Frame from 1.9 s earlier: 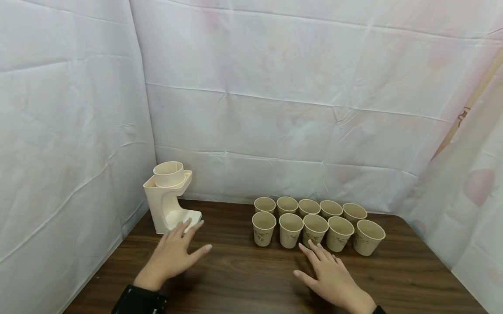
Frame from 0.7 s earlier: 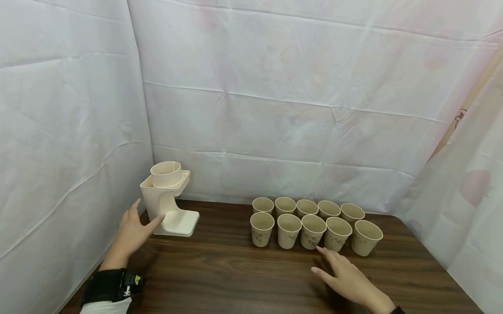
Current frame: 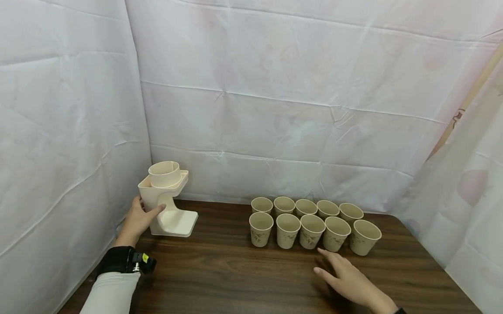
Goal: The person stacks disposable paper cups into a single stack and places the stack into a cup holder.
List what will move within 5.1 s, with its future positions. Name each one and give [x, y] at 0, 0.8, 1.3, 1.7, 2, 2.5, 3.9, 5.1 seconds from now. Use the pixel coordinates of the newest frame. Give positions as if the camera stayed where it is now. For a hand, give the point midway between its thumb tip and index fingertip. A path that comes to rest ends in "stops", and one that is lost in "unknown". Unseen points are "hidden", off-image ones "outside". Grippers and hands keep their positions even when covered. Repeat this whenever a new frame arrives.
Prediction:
cream plastic cup holder: [165, 201] [165, 202] [170, 205] [173, 207] [178, 208] [186, 213] [197, 217] [197, 217]
left hand: [147, 201] [148, 201] [152, 204] [157, 207] [161, 209] [170, 213] [177, 231] [233, 262]
right hand: [316, 260] [325, 259] [320, 262] [314, 264] [309, 266] [305, 267] [303, 268] [325, 256]

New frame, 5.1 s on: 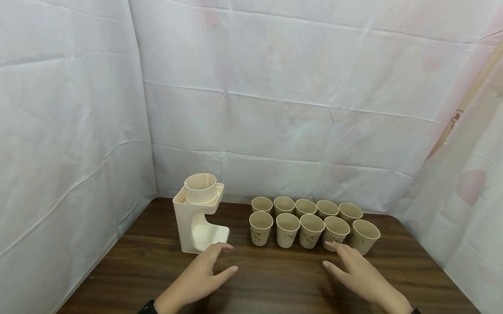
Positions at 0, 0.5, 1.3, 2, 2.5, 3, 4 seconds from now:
beige paper cup: [364, 236] [364, 236] [364, 236] [361, 237] [361, 237] [362, 238] [356, 254]
left hand: [233, 260] [240, 268] [247, 273] stops
right hand: [324, 255] [343, 237] [360, 225] [362, 228] [361, 227] [363, 228] [351, 247]

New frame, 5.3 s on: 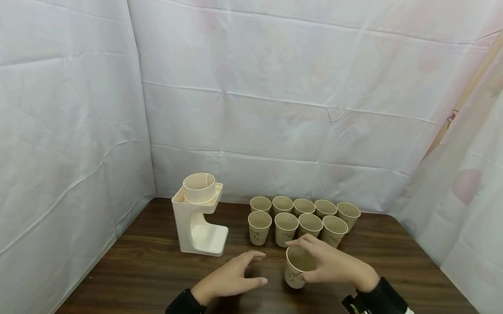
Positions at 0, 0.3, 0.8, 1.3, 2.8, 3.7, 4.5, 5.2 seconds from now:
beige paper cup: [298, 267] [290, 269] [283, 270] [281, 270] [277, 273] stops
left hand: [264, 268] [269, 268] [276, 271] [278, 274] [279, 277] stops
right hand: [291, 263] [283, 265] [276, 267] [275, 265] [286, 262] [314, 244] [332, 224] [332, 226]

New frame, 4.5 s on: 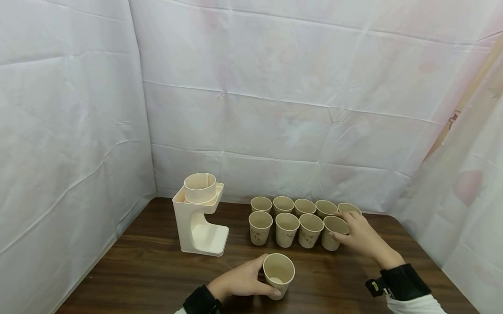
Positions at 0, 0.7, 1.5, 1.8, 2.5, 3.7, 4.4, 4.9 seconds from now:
beige paper cup: [334, 233] [334, 233] [333, 233] [333, 232] [336, 235] [336, 234] [325, 229] [309, 234]
right hand: [333, 225] [333, 226] [332, 226] [331, 226] [335, 228] [332, 225] [322, 221] [308, 227]

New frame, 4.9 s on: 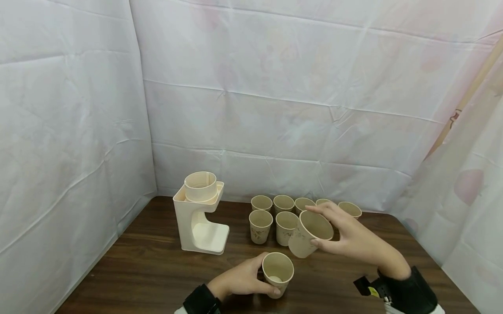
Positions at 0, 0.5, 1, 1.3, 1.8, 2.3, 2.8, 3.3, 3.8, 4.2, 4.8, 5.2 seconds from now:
beige paper cup: [277, 274] [277, 278] [276, 283] [276, 284] [275, 285] [276, 285] [277, 282] stops
beige paper cup: [310, 233] [292, 244] [284, 254] [282, 259] [280, 264] [279, 267] stops
right hand: [308, 226] [287, 239] [279, 251] [276, 259] [273, 265] [271, 269] [270, 271] [271, 270] [275, 267] [286, 261] [300, 245] [309, 231]

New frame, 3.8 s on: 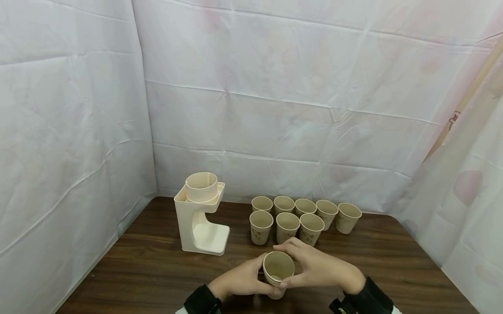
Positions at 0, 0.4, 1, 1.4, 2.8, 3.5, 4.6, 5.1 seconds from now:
right hand: [276, 267] [287, 261] [301, 246] [309, 232] [310, 222] [310, 222] [315, 225] [317, 223]

